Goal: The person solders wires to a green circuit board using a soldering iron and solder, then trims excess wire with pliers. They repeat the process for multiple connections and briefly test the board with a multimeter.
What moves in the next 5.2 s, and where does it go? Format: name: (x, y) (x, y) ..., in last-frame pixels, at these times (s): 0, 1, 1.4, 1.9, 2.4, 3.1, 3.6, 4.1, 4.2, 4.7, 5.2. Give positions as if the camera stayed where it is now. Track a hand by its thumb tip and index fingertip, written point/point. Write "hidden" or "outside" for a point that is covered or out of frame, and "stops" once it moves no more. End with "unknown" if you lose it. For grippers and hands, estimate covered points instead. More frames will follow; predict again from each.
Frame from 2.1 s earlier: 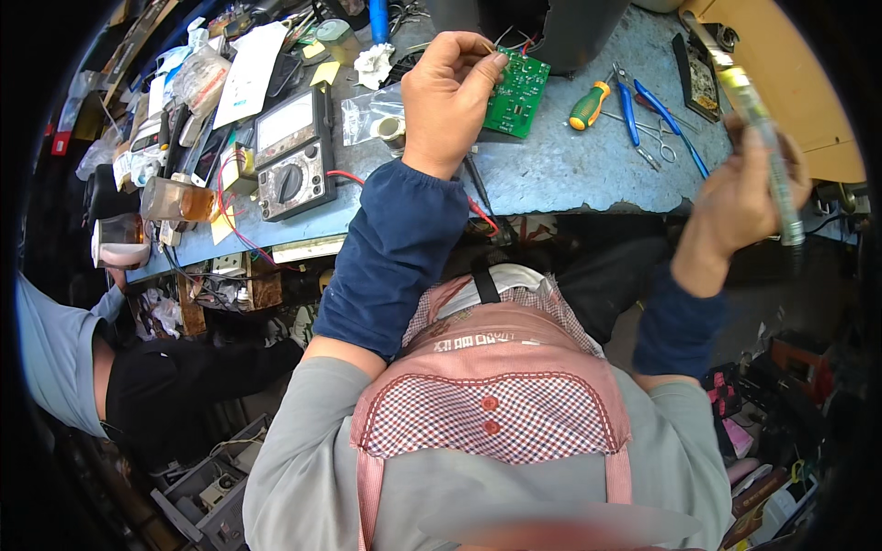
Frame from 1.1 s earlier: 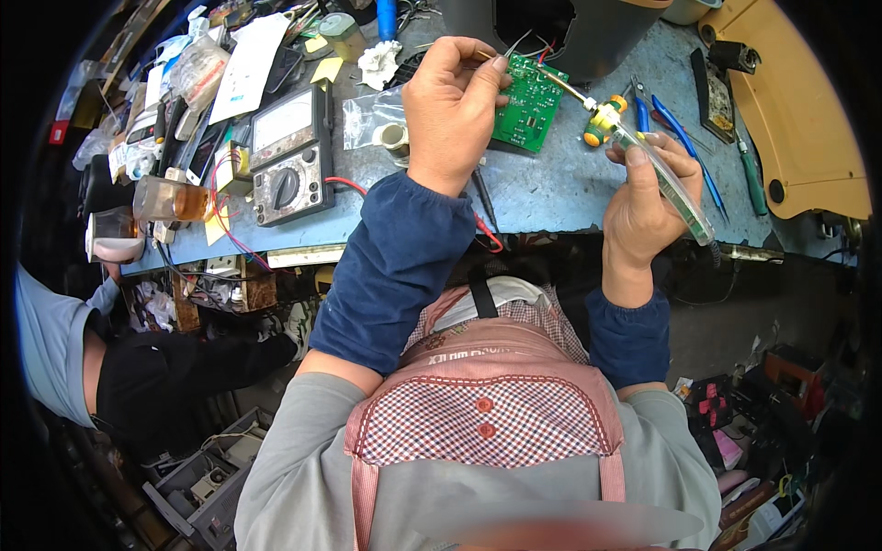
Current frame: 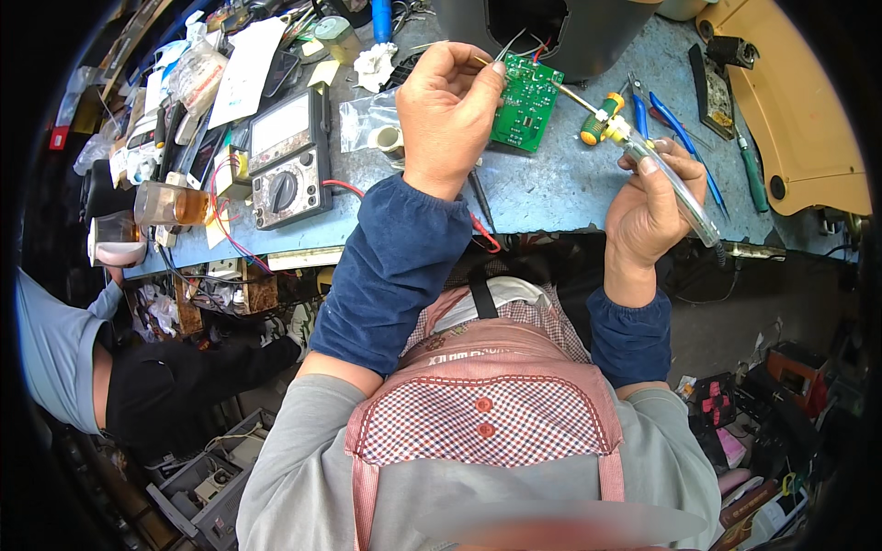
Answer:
left hand: (499, 64)/(489, 60) (517, 88)/(523, 88) (519, 84)/(533, 81) (518, 99)/(521, 83) (520, 94)/(525, 85) (517, 94)/(513, 75) (519, 96)/(508, 70) (532, 100)/(516, 75) (534, 98)/(519, 72) (527, 94)/(503, 62) (358, 296)/(321, 267)
right hand: (650, 162)/(665, 157) (661, 171)/(664, 159) (663, 153)/(665, 147) (645, 166)/(663, 157) (640, 164)/(660, 161) (635, 163)/(657, 160) (618, 161)/(645, 155) (639, 150)/(648, 146) (641, 147)/(650, 144) (657, 148)/(663, 144) (655, 159)/(664, 151)

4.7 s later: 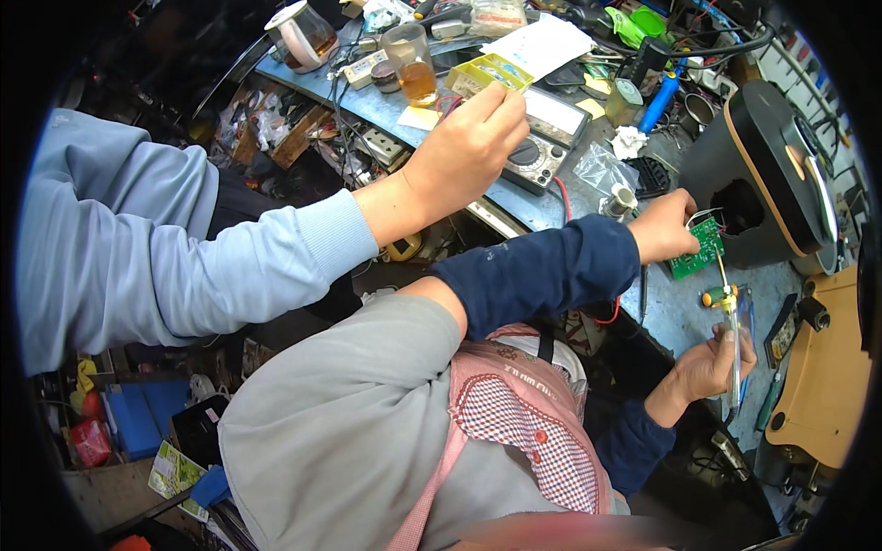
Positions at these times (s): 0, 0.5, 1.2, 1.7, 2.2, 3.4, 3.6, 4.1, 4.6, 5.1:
left hand: (691, 245)/(693, 214) (606, 270)/(636, 239) (460, 95)/(461, 87) (478, 128)/(480, 114) (477, 135)/(479, 122) (480, 118)/(475, 108) (480, 120)/(472, 110) (477, 128)/(479, 118) (476, 138)/(478, 123) (477, 124)/(470, 116)

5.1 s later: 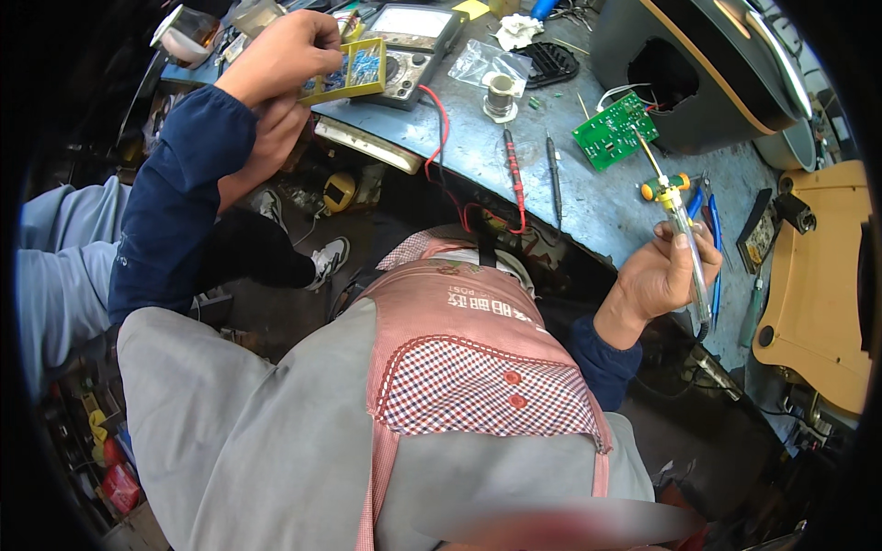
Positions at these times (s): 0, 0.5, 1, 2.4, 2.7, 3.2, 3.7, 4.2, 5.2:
soldering iron with clear handle: (681, 226) (679, 224) (681, 223) (681, 227) (735, 281) (756, 303) (756, 300) (751, 322) (759, 314)
left hand: (331, 60)/(324, 54) (332, 65)/(339, 51) (339, 54)/(344, 43) (540, 140)/(548, 123) (516, 141)/(519, 121) (523, 106)/(518, 92) (496, 96)/(506, 82) (598, 123)/(602, 82) (598, 134)/(620, 111)
right hand: (680, 237)/(695, 238) (679, 237)/(694, 238) (683, 239)/(696, 236) (678, 237)/(693, 240) (733, 292)/(740, 298) (761, 313)/(760, 318) (755, 308)/(756, 313) (755, 317)/(755, 332) (758, 313)/(758, 325)

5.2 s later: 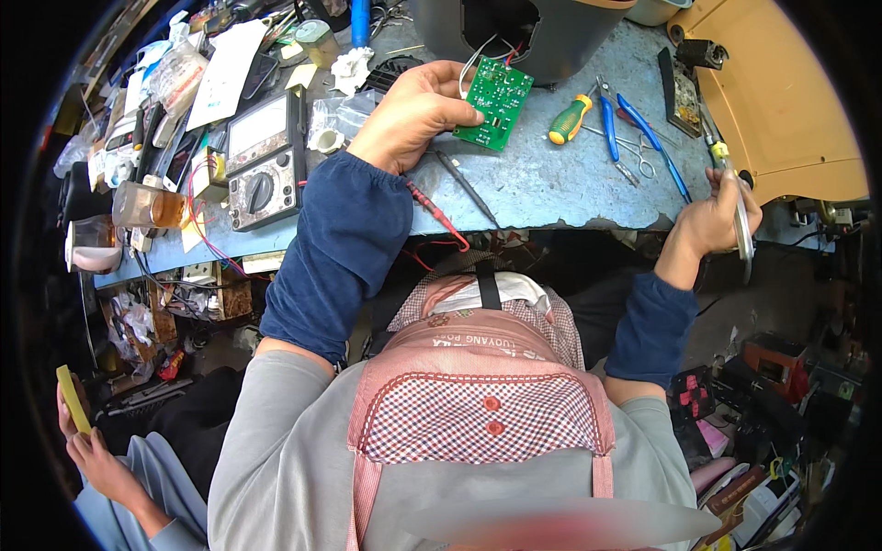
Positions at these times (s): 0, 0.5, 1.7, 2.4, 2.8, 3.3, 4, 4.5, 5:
green circuit board: (493, 103) (492, 105) (495, 105) (496, 106) (500, 107) (506, 106) (516, 95) (493, 103) (493, 103)
soldering iron with clear handle: (728, 172) (607, 145) (593, 145) (593, 143) (595, 145) (593, 148) (587, 147) (612, 153) (611, 159)
left hand: (479, 115)/(487, 78) (479, 107)/(490, 79) (488, 103)/(494, 80) (494, 103)/(490, 80) (503, 103)/(496, 85) (516, 105)/(503, 85) (524, 108)/(510, 89) (443, 46)/(434, 38) (401, 150)/(397, 132)
right hand: (727, 172)/(733, 182) (613, 158)/(627, 158) (592, 159)/(616, 156) (592, 159)/(614, 156) (599, 160)/(621, 157) (615, 163)/(628, 160) (636, 167)/(644, 160) (641, 172)/(650, 164) (627, 167)/(640, 162)

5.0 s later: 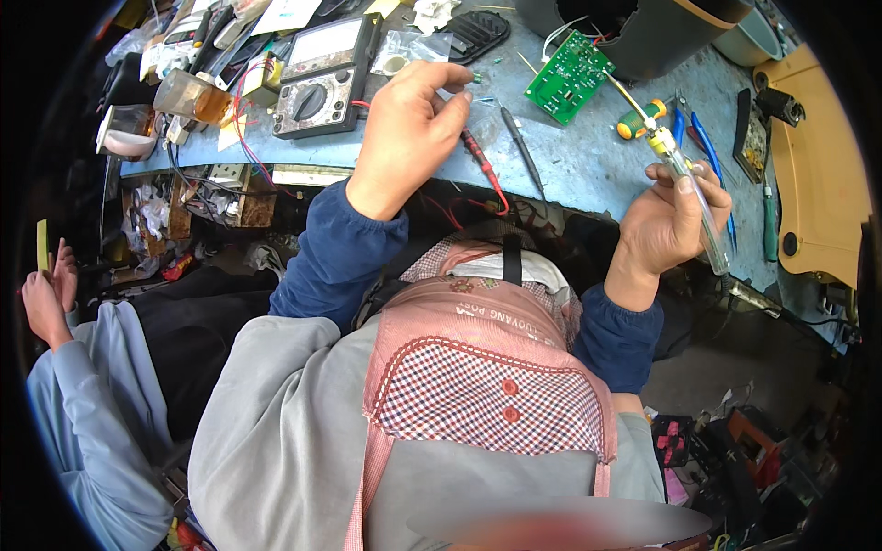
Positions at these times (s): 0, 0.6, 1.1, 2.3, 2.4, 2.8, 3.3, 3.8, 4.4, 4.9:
soldering iron with clear handle: (675, 163) (695, 169) (695, 173) (812, 142) stops
red multimeter probe: (478, 156) (478, 156) (478, 156) (478, 156) (478, 156) (478, 156) (478, 156) (478, 156) (478, 156) (440, 149)
black multimeter probe: (521, 146) (521, 146) (521, 146) (521, 146) (521, 146) (521, 146) (521, 146) (521, 146) (520, 133) (469, 147)
green and yellow screwdriver: (641, 118) (642, 121) (656, 130) stops
small blue electronic component: (485, 99) hidden hidden (498, 149) (503, 151) (520, 167) (523, 167) (525, 167) (436, 203) (362, 143)
left hand: (465, 97)/(465, 79) (606, 154)/(611, 134) (610, 145)/(612, 130) (482, 146)/(486, 134) (488, 150)/(493, 137) (507, 169)/(512, 155) (513, 172)/(512, 136) (514, 172)/(522, 155) (430, 210)/(433, 197) (368, 152)/(365, 143)
right hand: (686, 180)/(699, 181) (703, 183)/(713, 185) (703, 187)/(712, 189) (697, 121)/(692, 118) (646, 135)/(640, 128) (527, 171)/(524, 159) (529, 169)/(526, 160) (534, 166)/(525, 161) (532, 152)/(517, 138) (529, 197)/(486, 169)

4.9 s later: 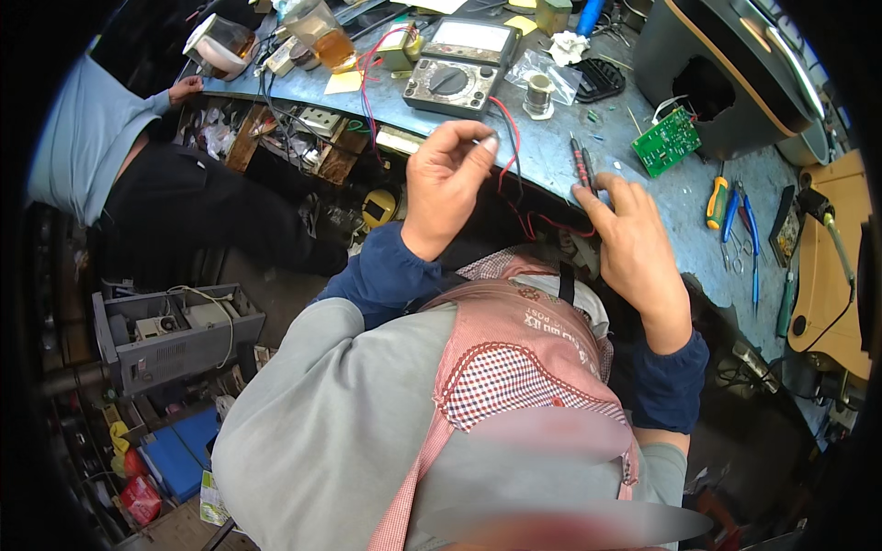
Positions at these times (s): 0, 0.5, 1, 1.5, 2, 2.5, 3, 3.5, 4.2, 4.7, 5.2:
red multimeter probe: (580, 165) (662, 176) (666, 200) (655, 204) (658, 213) (658, 207) (668, 158) (670, 163) stops
black multimeter probe: (590, 172) (668, 171) (669, 213) (661, 217) (668, 232) (663, 223) (661, 180) (663, 177) (661, 174) stops
small blue electronic component: (493, 136) hidden hidden hidden hidden hidden (601, 131) (614, 142) (616, 143) (624, 146) (625, 146)
left hand: (496, 146)/(494, 137) (576, 156)/(581, 149) (451, 89)/(435, 72) (461, 78)/(443, 83) (511, 110)/(503, 98) (586, 155)/(585, 144) (588, 128)/(593, 119) (599, 134)/(607, 128) (602, 134)/(611, 131) (607, 138)/(616, 131) (610, 141)/(619, 137)
right hand: (611, 230)/(585, 195) (669, 177)/(666, 168) (654, 176)/(639, 174) (650, 191)/(638, 185) (663, 201)/(642, 183) (640, 195)/(635, 192) (666, 154)/(658, 131) (675, 160)/(659, 146) stops

